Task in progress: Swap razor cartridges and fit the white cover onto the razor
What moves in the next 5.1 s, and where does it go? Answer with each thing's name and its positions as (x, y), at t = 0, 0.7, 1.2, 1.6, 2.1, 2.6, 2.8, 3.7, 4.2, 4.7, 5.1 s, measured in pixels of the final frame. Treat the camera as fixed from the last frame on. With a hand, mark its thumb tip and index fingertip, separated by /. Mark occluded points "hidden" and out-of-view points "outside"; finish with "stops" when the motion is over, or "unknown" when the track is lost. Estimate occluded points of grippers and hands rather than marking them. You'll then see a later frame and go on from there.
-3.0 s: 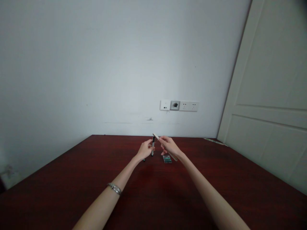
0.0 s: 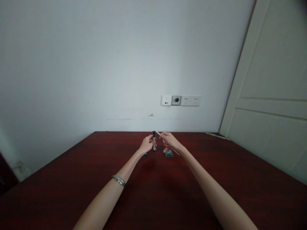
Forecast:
white toothbrush: (167, 143) (175, 137) (170, 140) (168, 139) (167, 139) (164, 137) (167, 137) (167, 138) (172, 134) (170, 135) (169, 134)
left hand: (156, 142)/(157, 139) (155, 141)/(158, 139) (152, 139)/(158, 137) (150, 139)/(157, 136) (150, 138)/(156, 135) (153, 139)/(158, 137) (153, 140)/(159, 137) (152, 138)/(158, 136) (153, 138)/(153, 135) (158, 144)/(156, 142) (159, 145)/(157, 142)
right hand: (159, 134)/(160, 137) (169, 134)/(170, 137) (167, 140)/(169, 144) (165, 140)/(167, 143) (164, 139)/(165, 142) (161, 139)/(162, 142) (165, 138)/(165, 141) (164, 140)/(166, 142) (170, 134)/(173, 138) (166, 134)/(168, 137) (164, 133)/(165, 136)

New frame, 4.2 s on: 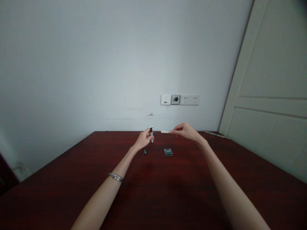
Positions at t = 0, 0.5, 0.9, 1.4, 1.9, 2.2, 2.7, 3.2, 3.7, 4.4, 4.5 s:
gray and black razor handle: (152, 135) (156, 141) (157, 142) (156, 142) (156, 140) (156, 140) (154, 138) (155, 139) (154, 139) (154, 137) (154, 136)
white toothbrush: (173, 132) (170, 133) (169, 133) (169, 134) (170, 134) (169, 138) (169, 139) (168, 141) (170, 133) (168, 137) (170, 137)
left hand: (154, 137)/(153, 134) (159, 142)/(157, 140) (160, 144)/(158, 141) (159, 144)/(158, 141) (159, 142)/(157, 138) (158, 140)/(157, 137) (157, 139)/(156, 137) (157, 141)/(157, 137) (156, 141)/(156, 138) (151, 136)/(158, 135) (150, 136)/(157, 134)
right hand: (171, 132)/(174, 136) (167, 132)/(168, 135) (164, 131)/(165, 135) (165, 131)/(167, 135) (164, 129)/(164, 134) (162, 131)/(164, 136) (161, 132)/(164, 137) (159, 132)/(160, 137) (164, 130)/(165, 134) (166, 137)/(167, 141) (167, 137)/(168, 141)

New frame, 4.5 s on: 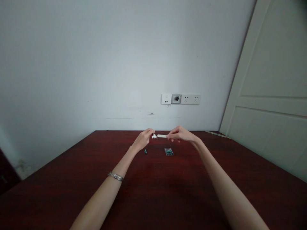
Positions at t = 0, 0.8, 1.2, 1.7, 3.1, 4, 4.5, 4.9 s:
white toothbrush: (169, 137) (165, 137) (168, 134) (170, 131) (169, 138) (168, 137) (170, 132) (169, 133)
left hand: (149, 136)/(156, 134) (151, 136)/(157, 133) (152, 136)/(154, 134) (158, 142)/(158, 139) (157, 139)/(157, 136) (156, 140)/(157, 137) (154, 138)/(157, 137) (155, 135)/(156, 136)
right hand: (166, 137)/(168, 140) (163, 138)/(164, 141) (168, 134)/(169, 137) (166, 130)/(166, 133) (161, 128)/(162, 134) (160, 131)/(163, 136) (166, 129)/(170, 137) (165, 131)/(169, 138)

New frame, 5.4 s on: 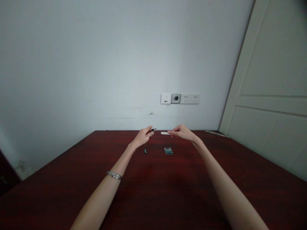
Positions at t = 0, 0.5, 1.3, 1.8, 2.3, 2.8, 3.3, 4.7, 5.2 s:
gray and black razor handle: (152, 131) (158, 141) (154, 135) (156, 136) (156, 136) (154, 135) (153, 134) (153, 136) (151, 134)
white toothbrush: (172, 134) (170, 132) (176, 128) (174, 130) (169, 138) (165, 140) (164, 143) (171, 135) (168, 138)
left hand: (154, 134)/(154, 134) (160, 143)/(159, 140) (157, 137)/(155, 134) (159, 139)/(158, 135) (158, 138)/(158, 135) (157, 137)/(157, 133) (158, 135)/(156, 132) (155, 137)/(156, 134) (154, 136)/(153, 133)
right hand: (168, 131)/(172, 138) (164, 129)/(168, 135) (173, 125)/(175, 133) (168, 127)/(168, 132) (162, 130)/(162, 135) (159, 132)/(157, 135) (158, 134)/(157, 136) (167, 130)/(163, 132) (165, 136)/(164, 135)

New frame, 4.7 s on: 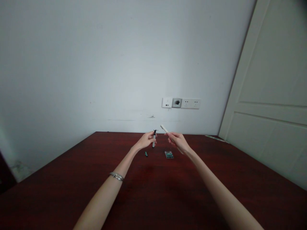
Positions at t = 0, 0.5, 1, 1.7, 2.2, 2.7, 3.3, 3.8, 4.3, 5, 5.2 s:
white toothbrush: (172, 139) (169, 142) (166, 148) (165, 157) (162, 163) (161, 166) stops
right hand: (168, 133)/(165, 136) (166, 140)/(165, 139) (163, 146)/(162, 146) (163, 153)/(162, 154) (160, 160)/(161, 162) (160, 162)/(160, 163) (158, 162)/(159, 163) (171, 146)/(169, 145) (172, 152)/(170, 152) stops

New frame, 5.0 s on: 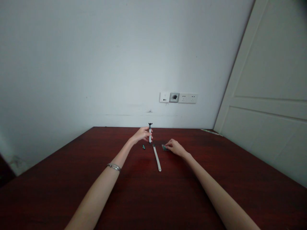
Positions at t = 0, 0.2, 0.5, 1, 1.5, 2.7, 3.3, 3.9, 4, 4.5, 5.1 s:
teal and black razor cartridge: (166, 148) (165, 149) (165, 148) (163, 138) (159, 129) stops
left hand: (153, 134)/(152, 132) (153, 134)/(153, 133) (153, 135)/(153, 133) (154, 135)/(154, 133) (150, 131)/(150, 129) (156, 129)/(154, 132) stops
right hand: (166, 147)/(165, 146) (166, 147)/(165, 147) (167, 147)/(166, 147) (165, 138)/(164, 139) (159, 129)/(160, 130) (158, 129)/(157, 130) stops

